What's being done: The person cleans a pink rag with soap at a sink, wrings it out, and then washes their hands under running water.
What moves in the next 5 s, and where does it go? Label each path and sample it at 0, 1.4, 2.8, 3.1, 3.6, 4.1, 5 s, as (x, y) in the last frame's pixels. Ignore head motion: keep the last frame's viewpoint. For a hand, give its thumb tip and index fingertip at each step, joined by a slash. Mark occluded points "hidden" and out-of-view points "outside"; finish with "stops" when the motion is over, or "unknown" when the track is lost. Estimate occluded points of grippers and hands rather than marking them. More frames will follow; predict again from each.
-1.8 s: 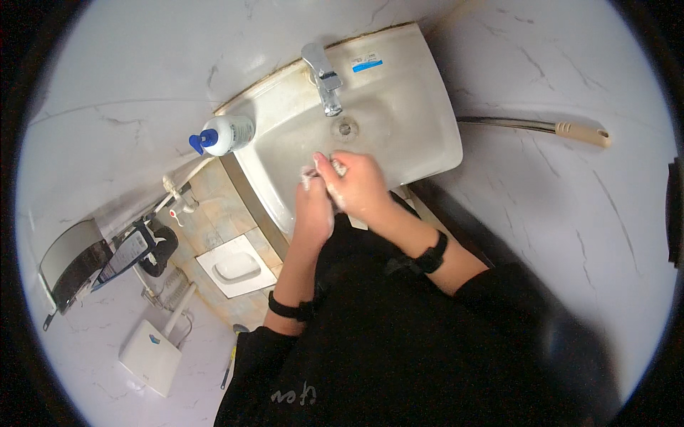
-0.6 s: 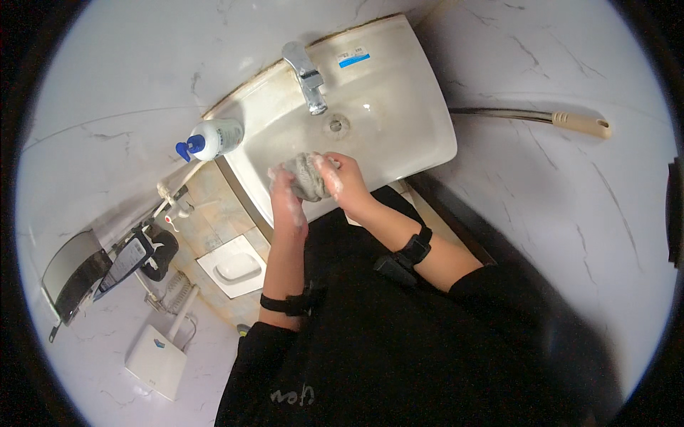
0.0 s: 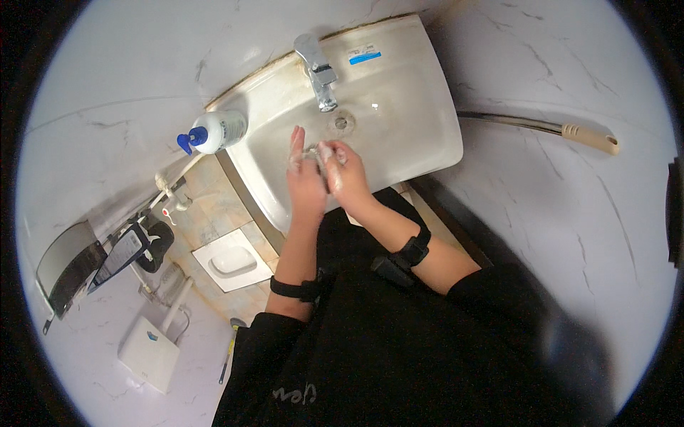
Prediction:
pink and gray rag: (317, 162) (304, 168) (307, 169) (328, 180) (325, 154) (333, 170) (386, 139)
left hand: (308, 148)/(303, 127) (295, 146)/(316, 134) (310, 143)/(340, 134) (323, 148)/(339, 155) (311, 136)/(320, 141) (326, 164)/(306, 146) (301, 132)/(307, 130)
right hand: (322, 144)/(315, 147) (299, 167)/(308, 164) (313, 155)/(320, 156) (351, 135)/(346, 123) (341, 135)/(320, 152) (324, 145)/(316, 144) (379, 114)/(374, 110)

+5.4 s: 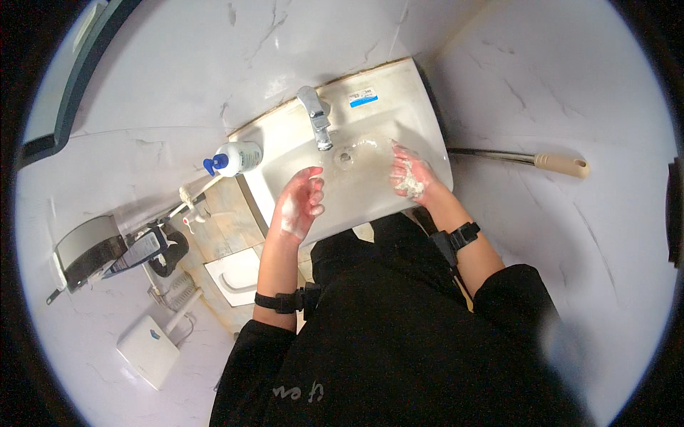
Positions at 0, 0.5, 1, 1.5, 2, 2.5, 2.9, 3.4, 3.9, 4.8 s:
pink and gray rag: (407, 177) (355, 177) (362, 164) (343, 198) (321, 199) (326, 197) (316, 195) (340, 189) (359, 176) (399, 165)
left hand: (308, 172)/(320, 171) (345, 170)/(359, 168) (357, 198)/(349, 180) (327, 182)/(329, 181) (312, 183)/(332, 173) (316, 188)/(322, 180) (318, 188)/(327, 174) (330, 196)/(332, 179) (308, 203)/(297, 193) (308, 208)/(308, 205)
right hand: (396, 148)/(392, 149) (358, 175)/(354, 161) (388, 144)/(380, 143) (346, 175)/(346, 180) (320, 192)/(328, 194) (325, 173)/(327, 174) (308, 200)/(319, 200) (344, 168)/(340, 178) (345, 176)/(344, 170) (391, 145)/(392, 152)

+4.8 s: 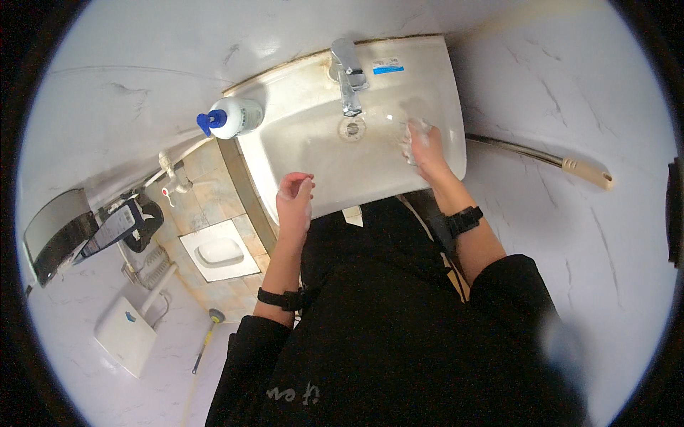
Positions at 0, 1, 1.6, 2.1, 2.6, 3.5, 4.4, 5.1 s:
pink and gray rag: (413, 143) hidden hidden hidden (365, 160) (356, 157) (337, 154) (342, 177)
left hand: (309, 181)/(308, 178) (420, 183)/(418, 177) (533, 269)/(539, 250) (547, 295)/(556, 266) (344, 169)/(352, 163) (317, 158)/(331, 154) (320, 145)/(339, 139) (332, 158)/(319, 139)
right hand: (406, 121)/(405, 128) (418, 141)/(417, 139) (419, 148)/(427, 144) (414, 156)/(422, 145) (363, 165)/(368, 140) (388, 139)/(392, 149) (331, 139)/(335, 153) (338, 143)/(321, 154)

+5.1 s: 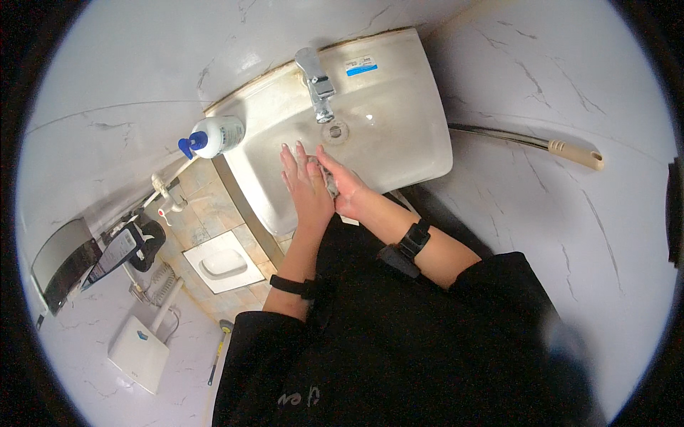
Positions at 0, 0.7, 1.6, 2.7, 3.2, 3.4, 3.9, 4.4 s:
pink and gray rag: (328, 181) (394, 138) (408, 129) (421, 147) (415, 146) (407, 148) (361, 161) (346, 158)
left hand: (315, 164)/(302, 146) (239, 217)/(250, 214) (287, 215)/(283, 207) (493, 314)/(466, 291) (471, 274)/(433, 257) (364, 201)/(354, 190) (361, 177)/(354, 160) (330, 166)/(346, 157)
right hand: (320, 149)/(305, 161) (391, 130)/(384, 129) (405, 115)/(402, 125) (418, 133)/(416, 140) (412, 135)/(412, 146) (401, 138)/(402, 147) (367, 149)/(362, 146) (371, 142)/(367, 141)

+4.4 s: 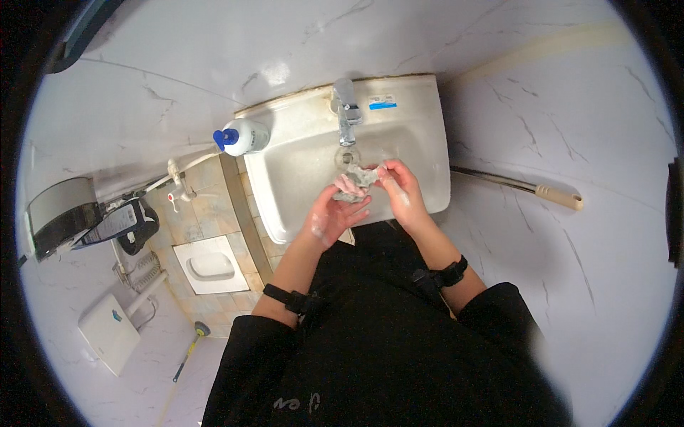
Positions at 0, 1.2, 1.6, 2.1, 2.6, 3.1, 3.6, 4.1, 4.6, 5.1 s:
pink and gray rag: (356, 181) (380, 299) (345, 289) (334, 221) (318, 201) (331, 198) (314, 199) (322, 196) (314, 195) (295, 210)
left hand: (341, 187)/(355, 181) (327, 281)/(335, 267) (314, 265)/(329, 252) (312, 219)/(317, 204) (313, 184)/(324, 171) (320, 191)/(332, 182) (315, 189)/(330, 180) (320, 177)/(331, 173) (307, 177)/(313, 178) (285, 193)/(293, 192)
right hand: (381, 171)/(376, 169) (297, 336)/(297, 317) (271, 297)/(273, 272) (346, 211)/(335, 215) (323, 194)/(328, 195) (328, 175)/(333, 177) (315, 191)/(323, 191) (371, 167)/(362, 158) (373, 97)/(350, 108) (314, 148)/(307, 158)

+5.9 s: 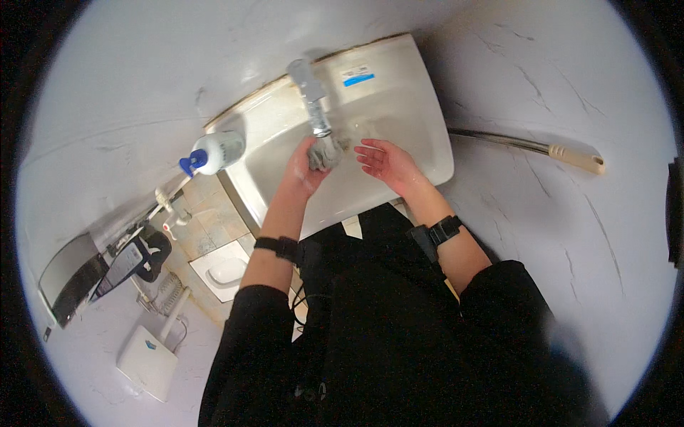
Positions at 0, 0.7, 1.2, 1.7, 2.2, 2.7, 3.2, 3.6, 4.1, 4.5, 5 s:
pink and gray rag: (324, 154) (351, 134) (330, 145) (331, 146) (332, 147) (333, 148) (324, 139) (320, 140) (333, 138) (315, 159) (326, 163)
left hand: (313, 136)/(324, 136) (344, 117)/(350, 122) (313, 133)/(326, 131) (332, 136)/(346, 136) (329, 143)/(342, 145) (324, 150)/(327, 147) (305, 131)/(312, 129) (316, 138)/(319, 140) (323, 132)/(323, 137) (306, 138)/(305, 140) (321, 143)/(333, 142)
right hand: (377, 142)/(362, 143) (374, 133)/(360, 138) (321, 138)/(326, 134) (343, 127)/(343, 135) (335, 142)/(336, 148) (341, 131)/(339, 137) (317, 136)/(316, 140) (333, 124)/(334, 128) (337, 117)/(339, 121) (324, 133)/(312, 140) (323, 131)/(326, 137)

